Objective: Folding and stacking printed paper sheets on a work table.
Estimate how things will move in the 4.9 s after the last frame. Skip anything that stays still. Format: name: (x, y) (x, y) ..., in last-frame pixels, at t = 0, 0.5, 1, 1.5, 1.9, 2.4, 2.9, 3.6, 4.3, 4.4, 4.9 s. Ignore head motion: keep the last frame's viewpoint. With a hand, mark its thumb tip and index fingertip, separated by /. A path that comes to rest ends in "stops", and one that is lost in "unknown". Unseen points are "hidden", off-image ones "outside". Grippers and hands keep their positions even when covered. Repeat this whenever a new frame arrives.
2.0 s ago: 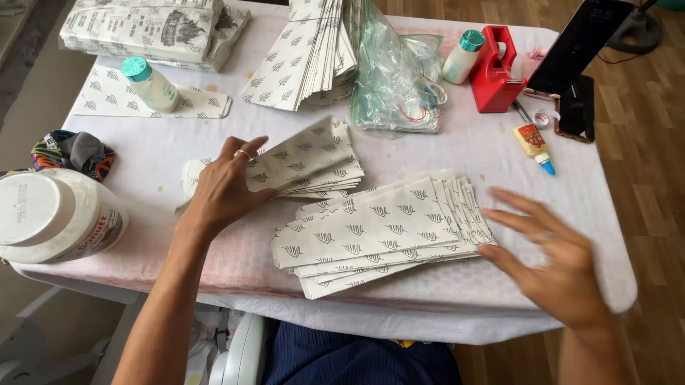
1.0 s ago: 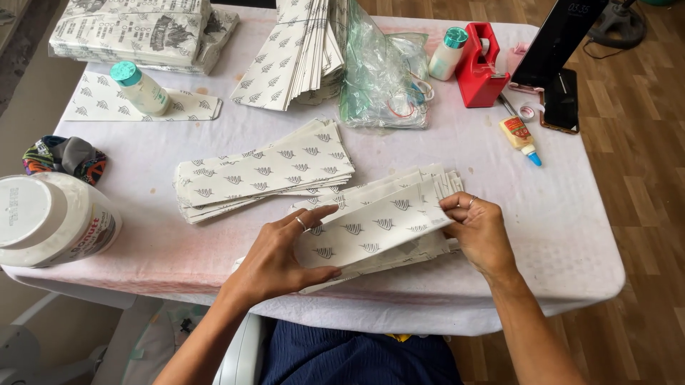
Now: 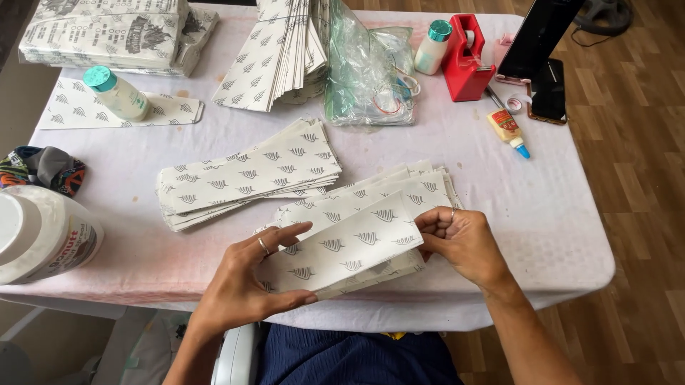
folded leaf-print paper: (337, 252) (151, 272) (368, 233) (357, 235) (357, 235) hidden hidden hidden hidden hidden hidden
folded leaf-print paper: (248, 171) (248, 171) (248, 171) (256, 165) (256, 161) (345, 212) (339, 225) (161, 279) (228, 294) (218, 293) (299, 259)
left hand: (314, 300)/(307, 225) (115, 333)/(79, 253) (331, 271)/(326, 201) (260, 204)/(234, 157) (249, 203)/(231, 154) (302, 241)/(304, 189) (307, 270)/(303, 216) (117, 358)/(94, 285) (187, 318)/(185, 274) (198, 354)/(171, 273) (273, 319)/(262, 237)
right hand: (412, 236)/(411, 227) (456, 204)/(455, 198) (426, 216)/(429, 210) (373, 260)/(360, 215) (375, 257)/(363, 207) (422, 182)/(414, 177) (412, 211)/(417, 195) (457, 184)/(450, 175) (317, 238)/(313, 223) (324, 235)/(322, 225) (393, 207)/(381, 201)

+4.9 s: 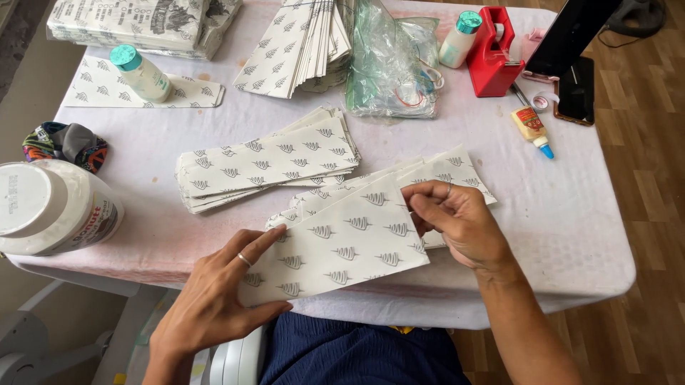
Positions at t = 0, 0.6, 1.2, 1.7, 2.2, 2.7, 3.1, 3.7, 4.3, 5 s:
folded leaf-print paper: (332, 246) (363, 239) (184, 226) (409, 207) (374, 216) (374, 216) (374, 216) (374, 216) hidden hidden
folded leaf-print paper: hidden hidden hidden hidden (265, 165) (279, 160) (280, 157) (297, 162) (349, 224) (284, 253)
left hand: (289, 307)/(282, 225) (307, 296)/(310, 221) (127, 317)/(92, 228) (370, 255)/(368, 185) (357, 259)/(375, 182) (286, 201)/(276, 133) (282, 194)/(269, 134) (294, 222)/(269, 159) (325, 272)/(320, 218) (245, 303)/(235, 248)
right hand: (414, 202)/(401, 195) (428, 230)/(426, 201) (478, 196)/(476, 185) (470, 212)/(475, 180) (418, 273)/(387, 170) (413, 254)/(369, 186) (409, 255)/(371, 187) (412, 170)/(400, 152) (422, 209)/(427, 195) (452, 195)/(445, 193)

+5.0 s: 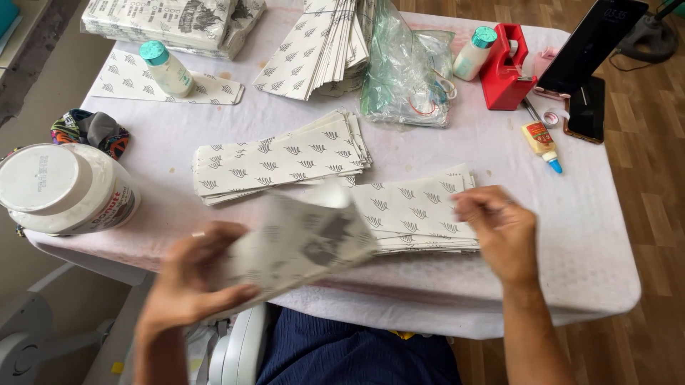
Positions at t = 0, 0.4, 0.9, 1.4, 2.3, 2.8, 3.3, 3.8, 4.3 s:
folded leaf-print paper: (294, 246) (367, 251) (209, 235) (389, 215) (378, 219) hidden hidden hidden hidden
folded leaf-print paper: (278, 158) (278, 158) (278, 158) (278, 158) (281, 151) (354, 206) (350, 221) (215, 222) (385, 236)
folded leaf-print paper: hidden hidden hidden hidden hidden hidden (429, 189) (388, 220) hidden
left hand: (254, 292)/(247, 238) (336, 298)/(329, 236) (169, 300)/(144, 234) (400, 253)/(375, 193) (276, 184)/(256, 141) (329, 238)/(332, 179) (334, 263)/(337, 200) (172, 287)/(151, 214) (350, 285)/(355, 203)
right hand: (460, 200)/(454, 198) (431, 233)/(432, 218) (483, 209)/(474, 199) (505, 189)/(501, 172) (421, 261)/(407, 216) (447, 184)/(439, 162) (442, 200)/(447, 197) (486, 191)/(481, 182) (444, 224)/(448, 208)

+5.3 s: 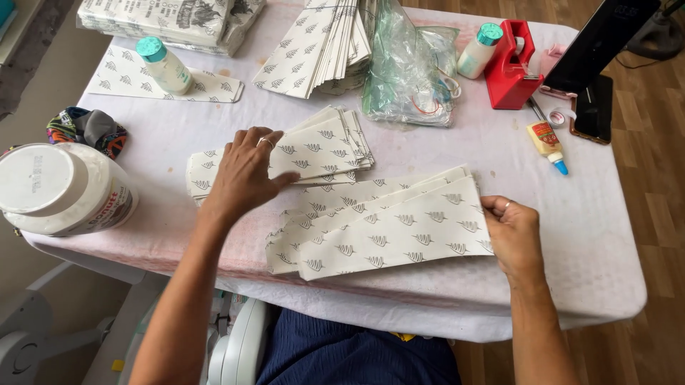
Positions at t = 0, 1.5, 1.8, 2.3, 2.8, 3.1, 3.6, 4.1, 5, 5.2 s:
folded leaf-print paper: (398, 233) (388, 245) (388, 245) hidden hidden hidden hidden hidden hidden hidden
folded leaf-print paper: (289, 155) (340, 172) (366, 204) (346, 231) (239, 229) (364, 240) (365, 228) (365, 219) hidden hidden
folded leaf-print paper: hidden hidden hidden (443, 206) (398, 215) (398, 215) hidden hidden hidden hidden
folded leaf-print paper: hidden hidden hidden hidden hidden hidden (533, 201) (506, 229) (377, 216) (377, 216)
folded leaf-print paper: hidden hidden (271, 165) (271, 165) (271, 165) (271, 165) (271, 165) (271, 165) (292, 163) (308, 175)
left hand: (298, 177)/(279, 130) (331, 228)/(310, 139) (349, 236)/(345, 179) (330, 268)/(332, 195) (210, 286)/(189, 218) (341, 287)/(345, 210) (356, 255)/(357, 194) (333, 175)/(322, 144) (297, 211)/(269, 138) (311, 223)/(302, 146)
right hand: (471, 207)/(468, 200) (471, 176)/(441, 165) (433, 202)/(440, 181) (464, 202)/(468, 195) (489, 197)/(482, 190) (422, 231)/(426, 218) (586, 206)/(607, 187) (548, 224)/(548, 204) (469, 191)/(461, 183) (430, 179)/(422, 161)

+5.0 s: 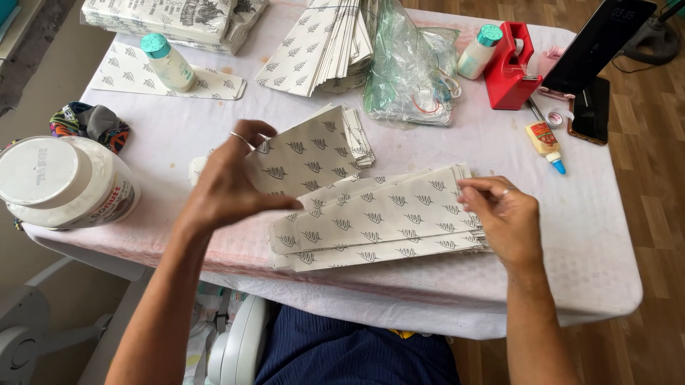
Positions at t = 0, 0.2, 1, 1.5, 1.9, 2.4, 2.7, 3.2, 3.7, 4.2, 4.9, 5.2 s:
folded leaf-print paper: (294, 160) (311, 171) (374, 209) (372, 213) (207, 217) (347, 227) (384, 221) (378, 216) (354, 212) (354, 212) (354, 212) hidden
folded leaf-print paper: hidden hidden hidden hidden hidden hidden hidden (588, 219) (569, 171) (386, 238) (369, 250) (369, 250)
folded leaf-print paper: hidden hidden (274, 162) (274, 162) (274, 162) (274, 162) (274, 162) (274, 162) (286, 164) (284, 158) (269, 157) (344, 190)
left hand: (298, 209)/(271, 136) (312, 220)/(304, 144) (340, 252)/(340, 190) (334, 260)/(328, 191) (189, 261)/(165, 204) (317, 268)/(318, 203) (353, 268)/(353, 202) (371, 260)/(361, 192) (292, 195)/(269, 147) (292, 196)/(265, 142) (278, 189)/(252, 145) (326, 222)/(318, 164)
right hand: (468, 191)/(460, 183) (429, 179)/(422, 161) (448, 183)/(449, 185) (444, 205)/(451, 185) (496, 207)/(498, 196) (413, 224)/(424, 204) (454, 221)/(461, 205) (669, 216)/(675, 214) (587, 207)/(591, 197) (461, 198)/(457, 191) (473, 188)/(469, 185) (435, 182)/(431, 167)

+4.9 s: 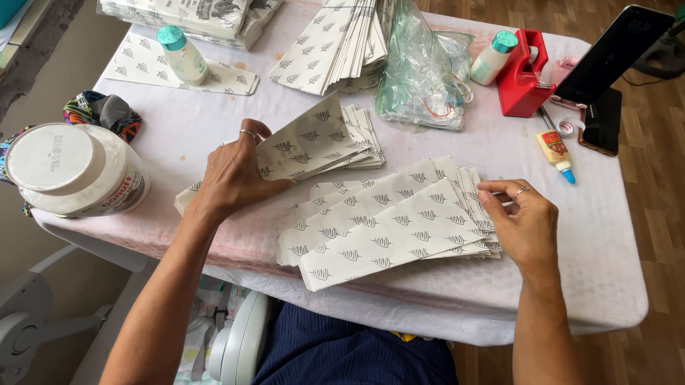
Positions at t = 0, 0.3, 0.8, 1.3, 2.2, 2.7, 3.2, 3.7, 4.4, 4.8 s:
folded leaf-print paper: (284, 152) (362, 188) (375, 205) (278, 224) (375, 231) (374, 240) (184, 227) (380, 233) (385, 220) (385, 220)
folded leaf-print paper: hidden hidden (291, 156) (291, 156) (291, 156) (291, 156) (291, 156) (291, 156) (295, 149) (332, 167)
left hand: (290, 185)/(265, 139) (339, 219)/(334, 161) (357, 246)/(358, 184) (264, 259)/(259, 202) (356, 262)/(356, 202) (359, 285)/(359, 213) (167, 283)/(127, 217) (368, 267)/(368, 204) (293, 192)/(260, 148) (316, 203)/(294, 140)
right hand: (485, 193)/(480, 189) (448, 185)/(444, 169) (451, 206)/(456, 196) (497, 209)/(504, 194) (453, 235)/(461, 210) (454, 230)/(454, 222) (488, 210)/(490, 201) (437, 235)/(449, 240) (402, 266)/(392, 225) (470, 196)/(457, 173)

